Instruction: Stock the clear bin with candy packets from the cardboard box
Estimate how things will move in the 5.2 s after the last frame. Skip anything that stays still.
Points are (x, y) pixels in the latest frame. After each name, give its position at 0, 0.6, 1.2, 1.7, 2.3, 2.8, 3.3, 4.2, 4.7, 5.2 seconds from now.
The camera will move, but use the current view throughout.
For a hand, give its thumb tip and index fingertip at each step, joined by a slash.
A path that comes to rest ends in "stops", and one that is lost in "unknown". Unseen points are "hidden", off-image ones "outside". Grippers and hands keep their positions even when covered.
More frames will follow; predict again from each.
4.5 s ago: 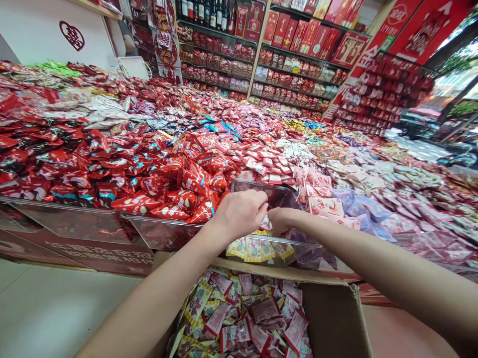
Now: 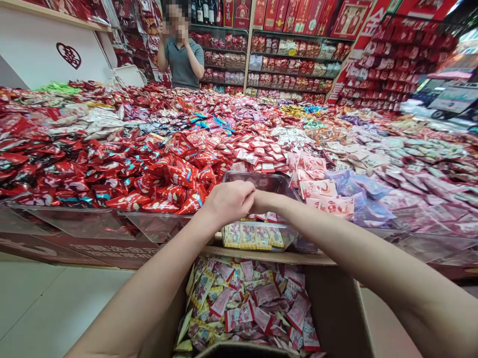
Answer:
pink candy packet with red ends: hidden hidden hidden hidden (257, 239) (249, 188) hidden hidden hidden hidden
left hand: (253, 194)/(253, 194) (254, 299)/(258, 305) (243, 278)/(251, 277) (241, 278)/(256, 272) (254, 242)/(244, 213) (249, 273)/(262, 258) (261, 298)/(273, 293) (240, 302)/(242, 288) (239, 309)/(240, 294) (244, 311)/(247, 297)
right hand: (239, 197)/(241, 201) (272, 291)/(267, 284) (246, 282)/(240, 278) (243, 297)/(231, 298) (263, 252)/(269, 234) (253, 193)/(254, 190) (233, 206)/(234, 205) (267, 268)/(261, 272) unknown

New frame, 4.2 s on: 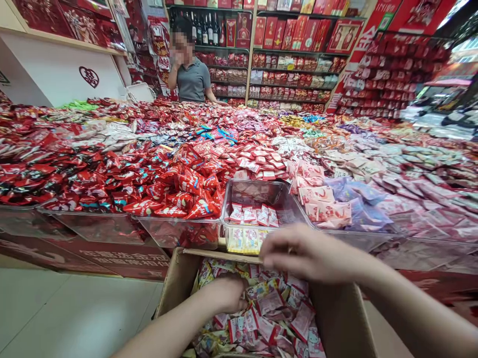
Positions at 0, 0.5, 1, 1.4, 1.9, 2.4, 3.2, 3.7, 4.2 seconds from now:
pink candy packet with red ends: hidden hidden hidden (245, 245) (243, 277) (239, 199) hidden hidden hidden
pink and white candy packet: hidden hidden hidden hidden hidden hidden hidden (213, 216) (232, 265)
left hand: (244, 307)/(246, 294) (243, 314)/(244, 300) (248, 315)/(251, 302) (251, 248)/(249, 226) (254, 275)/(248, 241) (196, 273)/(204, 265) (192, 275)/(200, 269) (191, 275)/(196, 242) (228, 270)/(230, 251)

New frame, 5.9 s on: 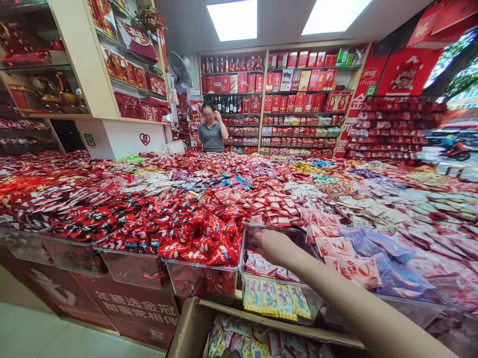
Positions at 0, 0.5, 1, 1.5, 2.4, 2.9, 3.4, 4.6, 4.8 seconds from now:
pink candy packet with red ends: hidden hidden hidden (319, 355) (318, 357) (301, 253) hidden hidden hidden
yellow candy packet: hidden hidden hidden outside outside outside outside (292, 346) (295, 351)
pink candy packet with red ends: hidden hidden hidden outside outside outside (266, 350) (269, 350) (270, 354)

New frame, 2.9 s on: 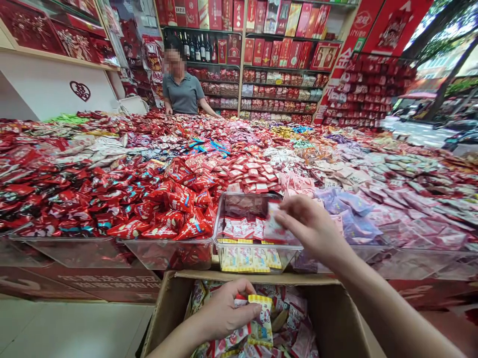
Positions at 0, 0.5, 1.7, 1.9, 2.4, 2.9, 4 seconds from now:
yellow candy packet: (261, 320) (259, 318) (261, 302) (264, 305) (262, 307) (265, 219) hidden
pink candy packet with red ends: (230, 336) (238, 307) (240, 310) (241, 313) (242, 310) (246, 313) (224, 285)
left hand: (261, 307)/(254, 304) (255, 314)/(254, 307) (257, 291)/(252, 286) (260, 298)/(255, 281) (260, 309)/(257, 275) (265, 324)/(267, 308) (242, 274)/(238, 266)
right hand: (284, 229)/(289, 221) (253, 220)/(246, 219) (265, 297)/(266, 304) (267, 292)/(271, 304) (265, 296)/(268, 293) (266, 216)/(268, 209) (246, 316)/(257, 307)

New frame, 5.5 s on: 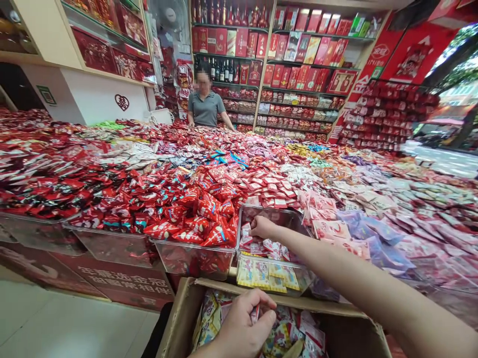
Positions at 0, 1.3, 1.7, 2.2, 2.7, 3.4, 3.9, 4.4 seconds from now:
pink candy packet with red ends: hidden hidden (278, 231) (291, 234) (279, 222) hidden hidden hidden
left hand: (272, 313)/(275, 312) (271, 347)/(285, 319) (284, 217)/(272, 208) (286, 224)/(278, 208) (271, 218)/(263, 200) (265, 221)/(264, 211) (273, 224)/(276, 221) (280, 227)/(282, 227)
right hand: (248, 234)/(250, 235) (259, 240)/(260, 238) (279, 236)/(275, 232) (291, 243)/(287, 235) (288, 234)/(285, 230) (261, 234)/(265, 239) (269, 231)/(266, 231) (296, 339)/(287, 329)

